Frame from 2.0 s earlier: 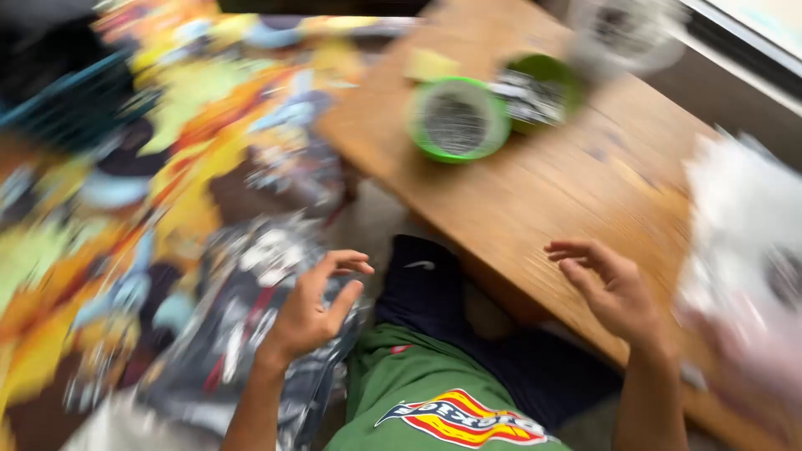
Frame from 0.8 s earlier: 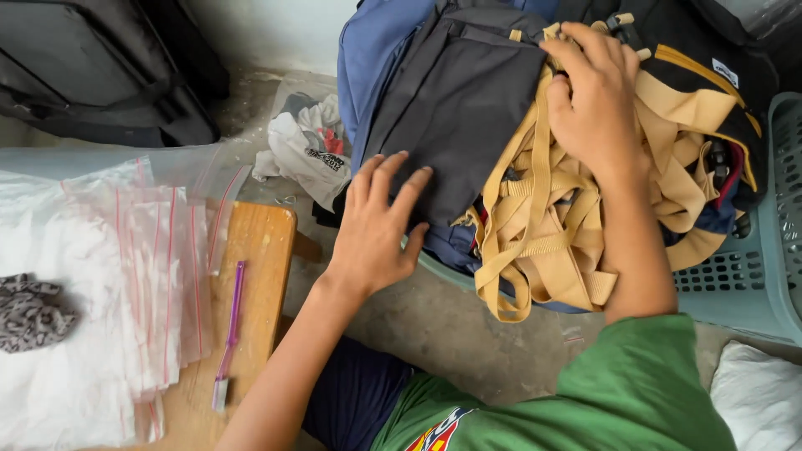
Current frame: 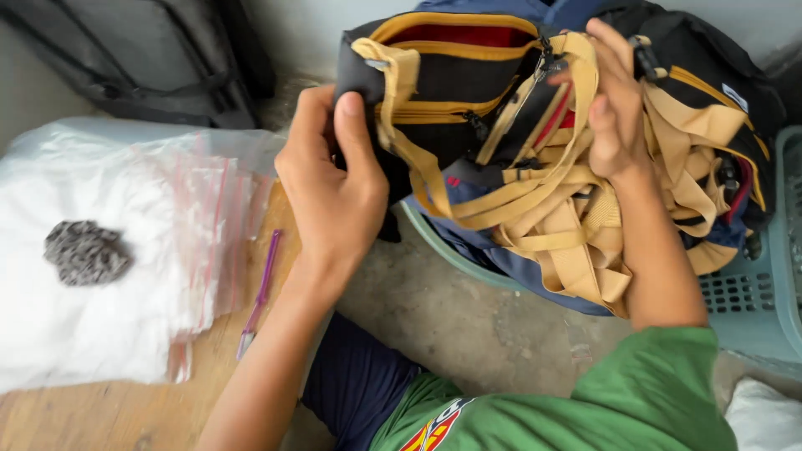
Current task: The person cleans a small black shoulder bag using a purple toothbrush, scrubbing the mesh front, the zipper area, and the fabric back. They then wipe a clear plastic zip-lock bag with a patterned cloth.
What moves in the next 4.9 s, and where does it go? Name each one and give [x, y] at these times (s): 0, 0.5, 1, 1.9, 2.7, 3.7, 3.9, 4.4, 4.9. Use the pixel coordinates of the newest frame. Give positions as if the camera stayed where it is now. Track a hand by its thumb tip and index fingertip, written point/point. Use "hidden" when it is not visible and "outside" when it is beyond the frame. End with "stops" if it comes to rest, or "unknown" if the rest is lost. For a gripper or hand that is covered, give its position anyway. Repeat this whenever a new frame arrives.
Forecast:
small black shoulder bag with tan strap: [445, 100] [133, 334] outside outside outside outside outside outside outside
purple toothbrush: [262, 294] [262, 294] [262, 294] [262, 294] [262, 294] [262, 290] [285, 273] [157, 441] outside
left hand: [345, 101]/[358, 117] outside outside outside outside outside outside outside outside
right hand: [601, 101]/[554, 86] [326, 220]/[301, 158] outside [132, 404]/[134, 373] outside [252, 319]/[245, 319] [290, 303]/[271, 292] outside outside

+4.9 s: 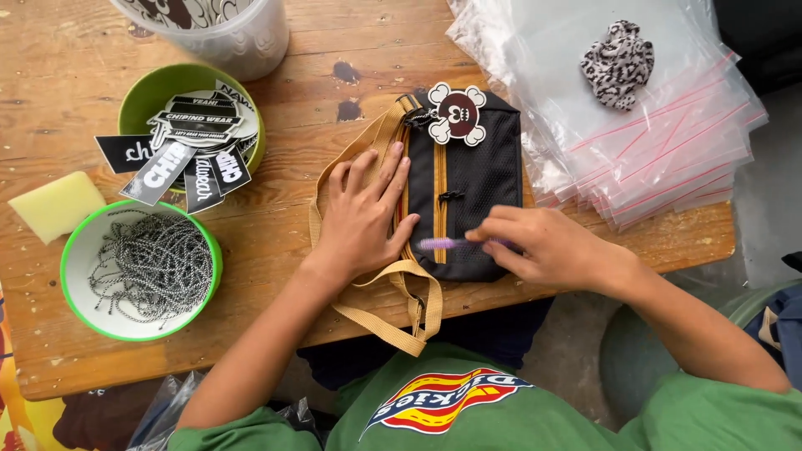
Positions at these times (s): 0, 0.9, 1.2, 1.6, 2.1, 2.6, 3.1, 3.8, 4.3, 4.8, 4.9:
small black shoulder bag with tan strap: [461, 188] [462, 186] [464, 185] [453, 179] [452, 178] [450, 176] [454, 177] [447, 181] [445, 176] stops
purple toothbrush: [479, 243] [469, 147] [522, 105] [519, 124] [494, 97] [519, 71] [545, 134] [516, 259] [529, 239] [497, 247] [527, 240]
left hand: [414, 217]/[407, 161] [413, 215]/[407, 157] [412, 217]/[406, 160] [410, 201]/[393, 156] [448, 191]/[435, 127] [447, 191]/[434, 127] [448, 191]/[434, 127] [448, 193]/[435, 131] [445, 188]/[431, 130] [432, 175]/[433, 129] [434, 177]/[434, 131]
right hand: [485, 245]/[480, 243] [463, 150]/[456, 148] [504, 116]/[498, 104] [504, 128]/[495, 117] [482, 111]/[472, 103] [517, 92]/[508, 88] [541, 145]/[539, 146] [507, 252]/[508, 252] [532, 232]/[530, 239] [500, 245]/[494, 247] [529, 235]/[521, 241]

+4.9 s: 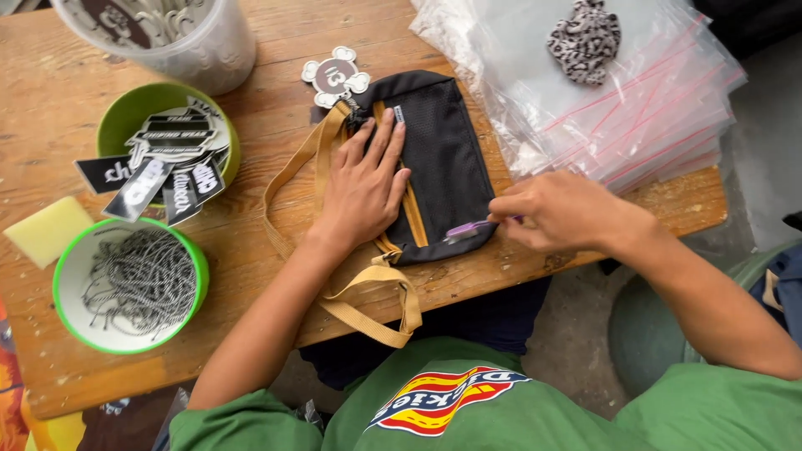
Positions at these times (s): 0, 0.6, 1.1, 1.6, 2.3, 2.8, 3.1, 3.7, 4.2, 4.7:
purple toothbrush: [496, 222] [523, 191] [499, 113] [459, 85] [522, 199] [496, 242] [520, 198] [474, 155] [491, 133] [544, 229]
left hand: [407, 170]/[403, 125] [422, 187]/[410, 128] [421, 191]/[409, 130] [420, 189]/[408, 128] [421, 190]/[408, 129] [420, 194]/[410, 135] [418, 194]/[409, 138] [402, 176]/[407, 134] [401, 172]/[406, 130] [413, 172]/[411, 131]
right hand: [506, 218]/[499, 226] [537, 192]/[526, 201] [504, 117]/[494, 123] [463, 90]/[448, 90] [537, 207]/[517, 208] [499, 251]/[484, 238] [523, 211]/[515, 195] [478, 162]/[463, 145] [494, 142]/[485, 132] [557, 243]/[549, 231]

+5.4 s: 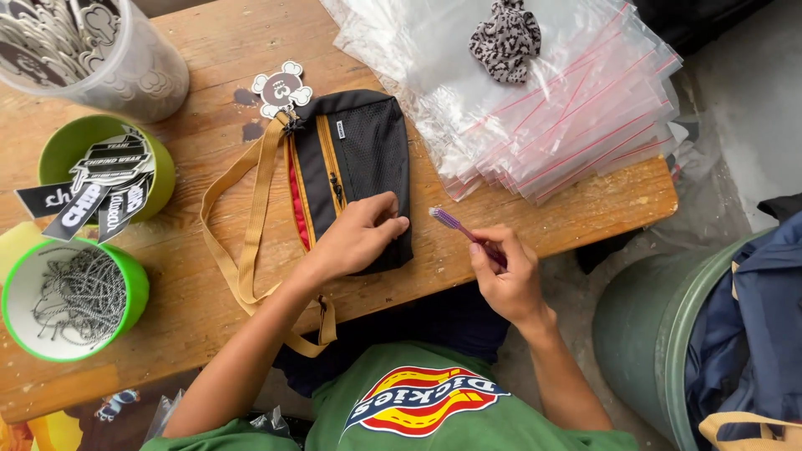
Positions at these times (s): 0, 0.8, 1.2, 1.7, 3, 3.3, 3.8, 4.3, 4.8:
small black shoulder bag with tan strap: [351, 178] [332, 173] [315, 173] [322, 180] [320, 180] [326, 178] [327, 162] [335, 153] [334, 164]
purple toothbrush: [471, 237] [409, 201] [384, 167] [401, 229] [336, 235] [391, 218] [411, 146] [409, 46] [387, 76]
left hand: [401, 221]/[391, 228] [358, 199]/[356, 209] [344, 201]/[340, 213] [366, 201]/[363, 216] [279, 197]/[285, 171] [276, 199]/[293, 175] [239, 187]/[283, 169] [232, 155]/[262, 142] [246, 171]/[250, 137]
right hand: [478, 242]/[475, 236] [418, 212]/[416, 207] [393, 183]/[390, 177] [410, 237]/[406, 243] [344, 237]/[337, 235] [414, 234]/[389, 212] [402, 154]/[391, 156] [390, 49]/[395, 64] [366, 94]/[390, 82]

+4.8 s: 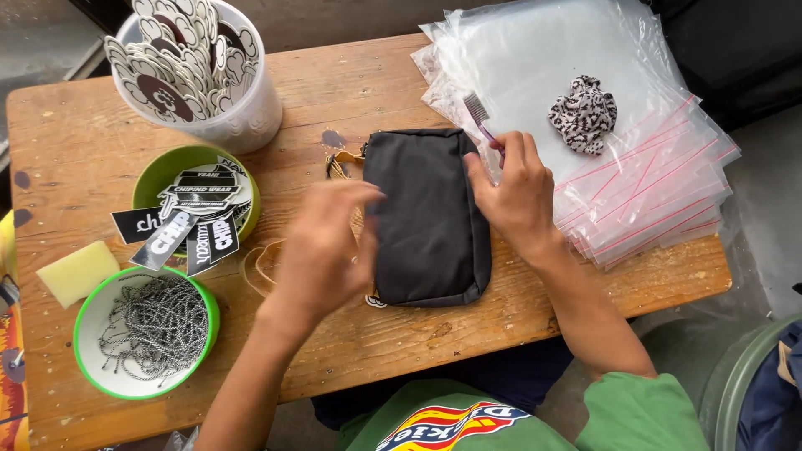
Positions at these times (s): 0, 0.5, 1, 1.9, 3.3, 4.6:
purple toothbrush: [494, 142] [467, 168] [438, 166] [482, 167] [502, 238] [533, 276]
left hand: [364, 223]/[382, 193] [390, 248]/[384, 208] [389, 251]/[412, 218] [388, 251]/[409, 219] [389, 250]/[409, 218] [388, 255]/[412, 224]
right hand: [470, 156]/[496, 147] [465, 175]/[471, 171] [449, 174]/[440, 163] [498, 180]/[487, 177] [519, 248]/[515, 249] [552, 275]/[548, 279]

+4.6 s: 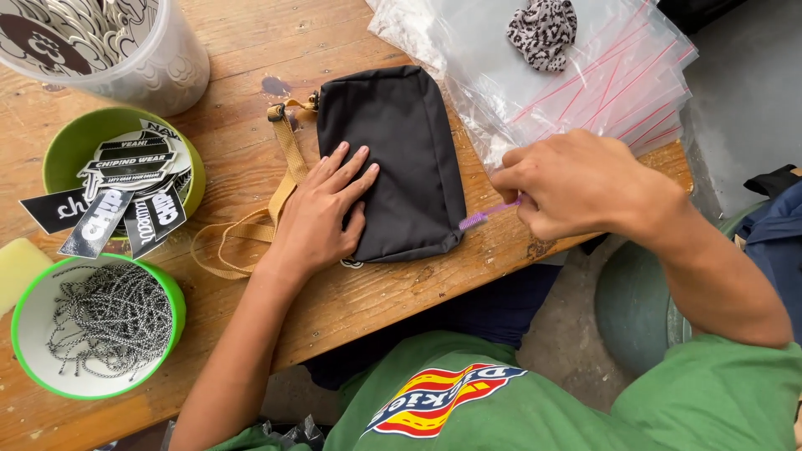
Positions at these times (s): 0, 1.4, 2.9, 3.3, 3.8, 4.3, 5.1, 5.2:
small black shoulder bag with tan strap: [391, 165] [395, 147] [404, 147] stops
purple toothbrush: [511, 204] [475, 191] [480, 201] [493, 200] [488, 234] [491, 232] [483, 240] [484, 236]
left hand: [359, 207]/[380, 170] [442, 233]/[444, 229] [451, 232]/[425, 229] [438, 232]/[423, 233] [435, 231]/[426, 232] stops
right hand: [530, 200]/[527, 205] [461, 206]/[465, 219] [452, 202]/[447, 219] [512, 211]/[495, 197] [500, 245]/[498, 246] [503, 240]/[504, 248] [493, 247]/[490, 252] [494, 243]/[491, 246]

